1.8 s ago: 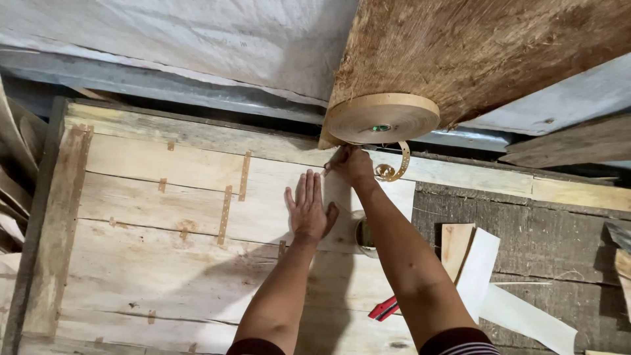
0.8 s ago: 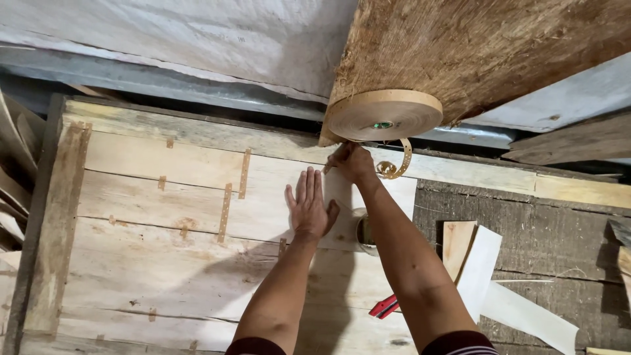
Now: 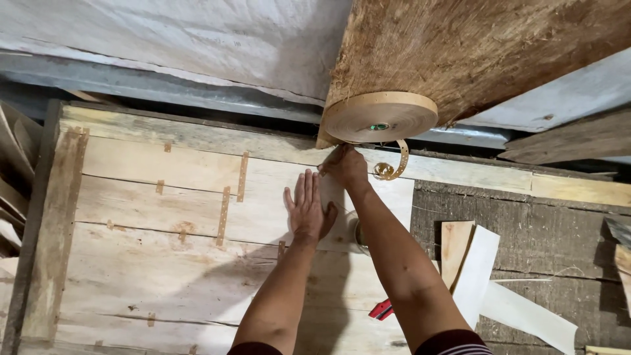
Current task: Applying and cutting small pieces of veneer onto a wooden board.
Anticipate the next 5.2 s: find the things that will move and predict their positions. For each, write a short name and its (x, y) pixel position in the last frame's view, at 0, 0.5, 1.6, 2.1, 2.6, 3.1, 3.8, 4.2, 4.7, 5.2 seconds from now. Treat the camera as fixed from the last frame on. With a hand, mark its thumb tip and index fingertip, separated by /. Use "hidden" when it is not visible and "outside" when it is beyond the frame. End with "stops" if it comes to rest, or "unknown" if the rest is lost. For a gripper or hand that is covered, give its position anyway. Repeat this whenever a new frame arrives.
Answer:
right hand: (319, 169)/(344, 150) (318, 172)/(346, 144) (319, 166)/(341, 152) (321, 163)/(341, 153) (319, 158)/(339, 155) (319, 163)/(339, 157) (318, 172)/(342, 146) (318, 175)/(340, 148) (322, 164)/(341, 154) (327, 160)/(341, 156)

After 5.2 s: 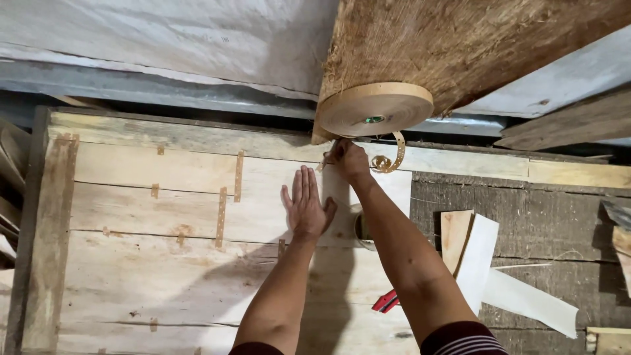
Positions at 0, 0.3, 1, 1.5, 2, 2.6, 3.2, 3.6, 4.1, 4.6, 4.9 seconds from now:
clear plastic cup with sponge: (364, 229) (364, 229) (364, 229) (364, 229) (364, 229) (364, 229) (364, 229) (380, 219) (411, 218) (421, 228) (421, 228)
left hand: (331, 200)/(308, 170) (333, 199)/(308, 169) (331, 199)/(310, 170) (332, 206)/(314, 174) (335, 209)/(319, 180) (339, 226)/(322, 197) (332, 253)/(329, 231) (340, 266)/(332, 243) (341, 274)/(333, 240) (339, 271)/(333, 240) (340, 269)/(338, 243)
right hand: (326, 154)/(340, 151) (324, 155)/(340, 152) (342, 162)/(339, 161) (337, 192)/(344, 185) (341, 192)/(344, 186) (362, 187)/(350, 182) (415, 218)/(412, 209) (400, 219)/(403, 214) (430, 221)/(437, 213) (386, 255)/(383, 248) (368, 274)/(369, 257)

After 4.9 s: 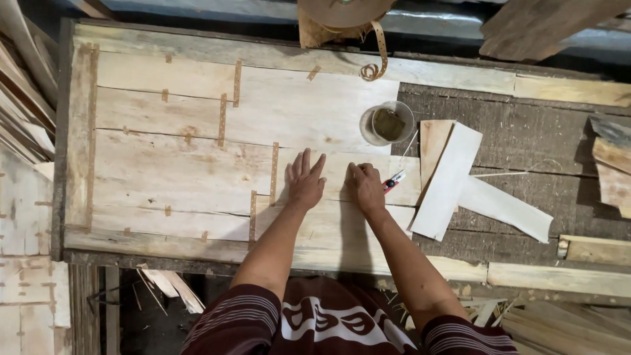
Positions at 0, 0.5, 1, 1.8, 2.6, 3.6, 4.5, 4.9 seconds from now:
red utility knife: (390, 182) (390, 182) (390, 182) (388, 183) (338, 241) (330, 240) (303, 240) (285, 258)
left hand: (325, 179)/(323, 155) (327, 192)/(324, 167) (331, 198)/(322, 172) (324, 219)/(321, 194) (306, 239)/(305, 209) (293, 236)/(281, 211) (293, 240)/(277, 209) (294, 241)/(274, 208)
right hand: (350, 182)/(351, 166) (343, 192)/(355, 161) (341, 187)/(352, 159) (377, 178)/(399, 167) (343, 233)/(344, 223) (343, 233)/(343, 224) (322, 228)/(320, 220) (306, 240)/(305, 231)

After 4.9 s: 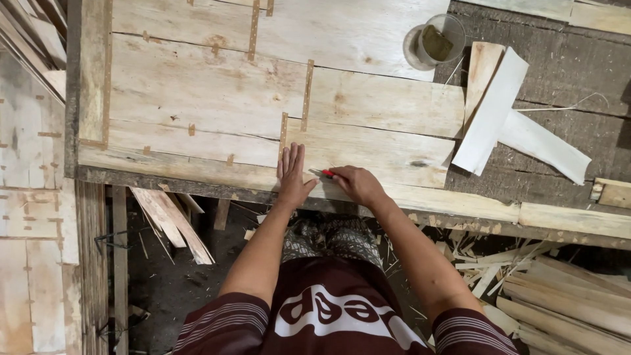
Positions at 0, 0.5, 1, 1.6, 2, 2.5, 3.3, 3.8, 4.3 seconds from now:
red utility knife: (329, 175) (322, 176) (323, 176) (330, 167) (342, 154) (348, 151) (340, 141) (326, 121) (326, 122)
left hand: (318, 181)/(301, 144) (317, 182)/(301, 144) (316, 181)/(304, 144) (319, 181)/(304, 147) (314, 148)/(309, 134) (311, 118)/(318, 114) (312, 120)/(303, 109) stops
right hand: (334, 177)/(332, 170) (327, 180)/(325, 172) (328, 180)/(325, 172) (334, 174)/(332, 166) (346, 157)/(345, 149) (352, 153)/(347, 147) (343, 144)/(340, 137) (330, 124)/(327, 118) (329, 125)/(328, 121)

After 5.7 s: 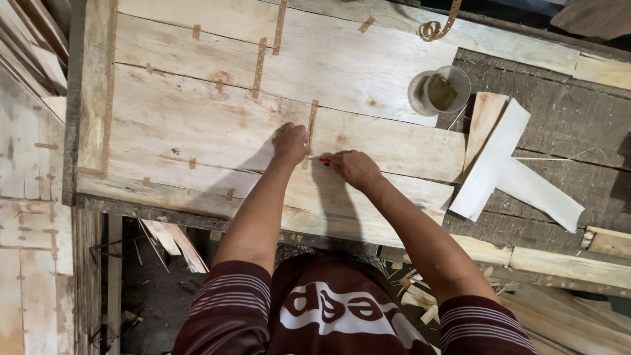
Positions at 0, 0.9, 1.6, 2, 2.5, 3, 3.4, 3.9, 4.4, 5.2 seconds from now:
red utility knife: (326, 160) (332, 161) (343, 163) (352, 164) (362, 168) (367, 172) (380, 172) (374, 163) stops
left hand: (312, 154)/(305, 143) (312, 153)/(305, 142) (310, 153)/(303, 142) (310, 154)/(303, 142) (310, 154)/(304, 143) (310, 156)/(303, 145) (309, 158)/(305, 149) (324, 182)/(328, 167) (329, 177)/(330, 167) (329, 171)/(329, 165)
right hand: (331, 164)/(326, 155) (337, 165)/(330, 156) (350, 167)/(344, 157) (357, 168)/(352, 159) (368, 172)/(363, 164) (372, 175)/(368, 168) (383, 179)/(380, 175) (379, 168)/(379, 160) stops

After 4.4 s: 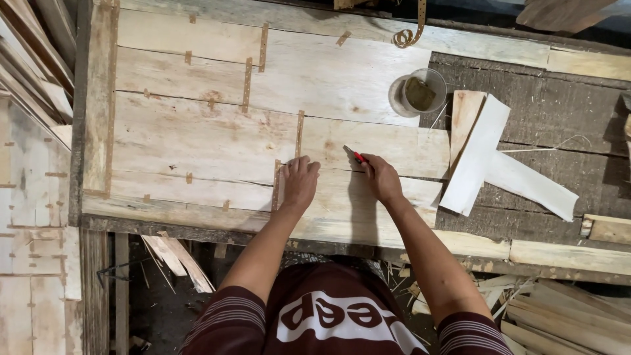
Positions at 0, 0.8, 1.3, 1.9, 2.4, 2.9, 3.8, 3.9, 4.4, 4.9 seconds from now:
red utility knife: (359, 158) (359, 158) (360, 158) (360, 159) (360, 158) (371, 163) (363, 210) (364, 213) (359, 215) (351, 215)
left hand: (318, 176)/(318, 166) (318, 170)/(318, 164) (314, 167)/(318, 162) (318, 189)/(320, 186) (334, 190)/(335, 171) (332, 188)/(336, 175) (330, 219)/(322, 190) (330, 219)/(321, 191) (324, 226)/(311, 197) (309, 234)/(295, 214)
right hand: (363, 162)/(363, 156) (363, 162)/(362, 155) (364, 161)/(364, 155) (364, 162)/(364, 156) (365, 164)/(365, 157) (377, 166)/(374, 160) (358, 224)/(368, 208) (358, 229)/(367, 210) (352, 231)/(364, 213) (347, 227)/(356, 215)

